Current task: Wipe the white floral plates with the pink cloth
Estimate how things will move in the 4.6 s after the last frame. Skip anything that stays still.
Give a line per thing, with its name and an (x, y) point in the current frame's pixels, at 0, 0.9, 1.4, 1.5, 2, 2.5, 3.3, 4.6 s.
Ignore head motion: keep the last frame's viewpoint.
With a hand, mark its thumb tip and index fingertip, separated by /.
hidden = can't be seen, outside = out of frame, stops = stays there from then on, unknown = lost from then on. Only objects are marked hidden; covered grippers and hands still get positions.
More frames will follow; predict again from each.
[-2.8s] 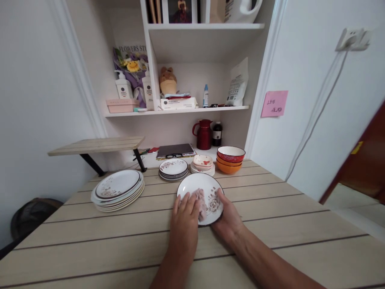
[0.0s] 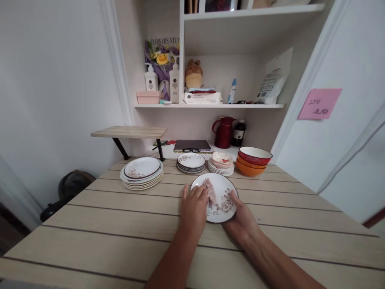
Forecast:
pink cloth: (209, 192) (209, 190) (203, 187) (203, 184) (222, 198) (211, 188) (220, 196) (213, 191)
left hand: (206, 198)/(210, 190) (206, 198)/(209, 189) (201, 194)/(201, 185) (205, 196)/(203, 184) (223, 212)/(231, 200) (207, 197)/(213, 186) (216, 205)/(224, 194) (210, 202)/(215, 190)
right hand: (226, 192)/(217, 187) (228, 190)/(216, 186) (224, 189)/(210, 187) (224, 188)/(210, 187) (229, 185)/(212, 185) (236, 181)/(219, 180) (232, 185)/(217, 182) (231, 186)/(218, 183)

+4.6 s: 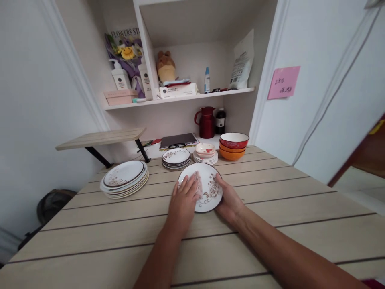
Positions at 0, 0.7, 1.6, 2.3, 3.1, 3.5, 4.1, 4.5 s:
white floral plate: (200, 188) (201, 187) (200, 188) (198, 188) (196, 194) (196, 190) (200, 184) (194, 197)
pink cloth: (197, 184) (199, 186) (196, 184) (194, 183) (188, 181) (208, 189) (192, 182) (199, 184)
left hand: (196, 195)/(200, 182) (197, 198)/(201, 183) (195, 196)/(196, 180) (193, 194)/(189, 172) (185, 187)/(186, 175) (206, 197)/(212, 182) (189, 190)/(193, 177) (194, 191)/(200, 177)
right hand: (213, 175)/(202, 175) (214, 176)/(203, 175) (212, 176)/(201, 175) (211, 174)/(199, 174) (207, 176)/(195, 180) (210, 174)/(198, 177) (214, 170)/(201, 171) (207, 176)/(194, 179)

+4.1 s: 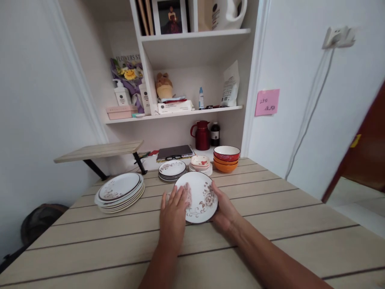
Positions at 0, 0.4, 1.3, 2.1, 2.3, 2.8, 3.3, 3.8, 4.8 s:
white floral plate: (196, 197) (189, 211) (192, 208) (197, 198) (198, 199) (192, 207) (190, 208) (199, 192) (200, 190)
pink cloth: (187, 195) (194, 197) (187, 196) (201, 202) (188, 196) (184, 195) (195, 194) (193, 196) (196, 198)
left hand: (185, 204)/(188, 190) (190, 205)/(195, 190) (185, 204)/(187, 189) (192, 217)/(208, 201) (182, 207)/(194, 194) (177, 204)/(182, 190) (191, 207)/(202, 194) (186, 206)/(196, 195) (185, 209)/(198, 196)
right hand: (209, 183)/(196, 184) (201, 189)/(189, 192) (203, 189)/(191, 192) (209, 187)/(197, 188) (208, 187)/(197, 187) (201, 190)/(192, 192) (202, 189)/(190, 191) (214, 180)/(201, 180) (216, 178)/(202, 179)

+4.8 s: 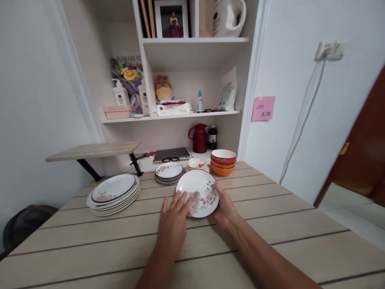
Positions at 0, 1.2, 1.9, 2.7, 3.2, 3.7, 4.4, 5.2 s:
white floral plate: (197, 193) (197, 194) (191, 200) (189, 207) (185, 212) (192, 198) (189, 204) (194, 196)
pink cloth: (193, 201) (196, 203) (188, 201) (177, 195) (190, 200) (205, 208) (182, 195) (201, 205)
left hand: (181, 213)/(195, 199) (191, 216)/(205, 205) (190, 209)/(183, 198) (176, 201)/(177, 186) (191, 211)/(194, 190) (201, 222)/(211, 207) (192, 211)/(186, 188) (211, 230)/(207, 199)
right hand: (213, 182)/(199, 181) (214, 180)/(196, 182) (206, 187)/(192, 189) (202, 190)/(189, 191) (202, 190)/(186, 192) (210, 183)/(192, 189) (205, 187)/(190, 189) (212, 182)/(196, 184)

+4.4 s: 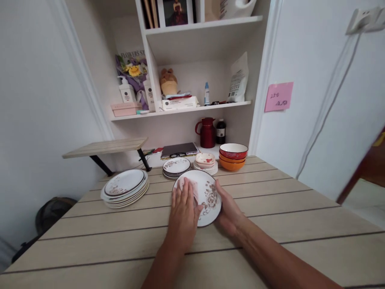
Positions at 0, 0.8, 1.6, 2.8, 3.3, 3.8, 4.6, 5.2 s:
white floral plate: (197, 198) (202, 191) (192, 207) (193, 207) (205, 190) (196, 204) (198, 196) (195, 204)
pink cloth: (189, 189) (209, 200) (204, 199) (204, 197) (206, 198) (184, 190) (213, 202) (183, 189)
left hand: (201, 206)/(193, 183) (220, 225)/(215, 194) (211, 217)/(204, 188) (210, 217)/(205, 189) (216, 221)/(213, 194) (196, 203)/(189, 184) (220, 230)/(218, 198) (193, 202)/(187, 183)
right hand: (214, 181)/(197, 183) (220, 176)/(203, 179) (208, 185)/(194, 187) (208, 185)/(193, 188) (221, 176)/(206, 177) (208, 187)/(196, 189) (215, 180)/(201, 187) (210, 183)/(195, 187)

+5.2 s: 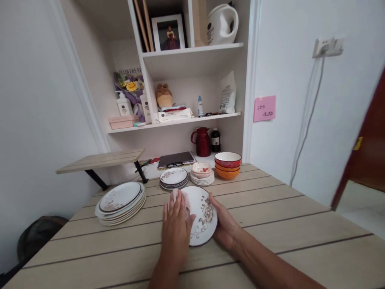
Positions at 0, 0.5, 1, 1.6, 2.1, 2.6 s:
white floral plate: (194, 216) (193, 218) (206, 195) (196, 217) (194, 219) (215, 195)
pink cloth: (181, 201) (203, 211) (201, 206) (185, 201) (207, 215) (183, 207)
left hand: (191, 214)/(185, 194) (210, 231)/(205, 202) (211, 227)/(206, 199) (199, 220)/(189, 195) (216, 238)/(211, 205) (180, 215)/(184, 207)
right hand: (207, 194)/(193, 198) (206, 195)/(193, 200) (223, 181)/(208, 179) (207, 194)/(193, 198) (208, 194)/(194, 200) (222, 191)/(218, 187)

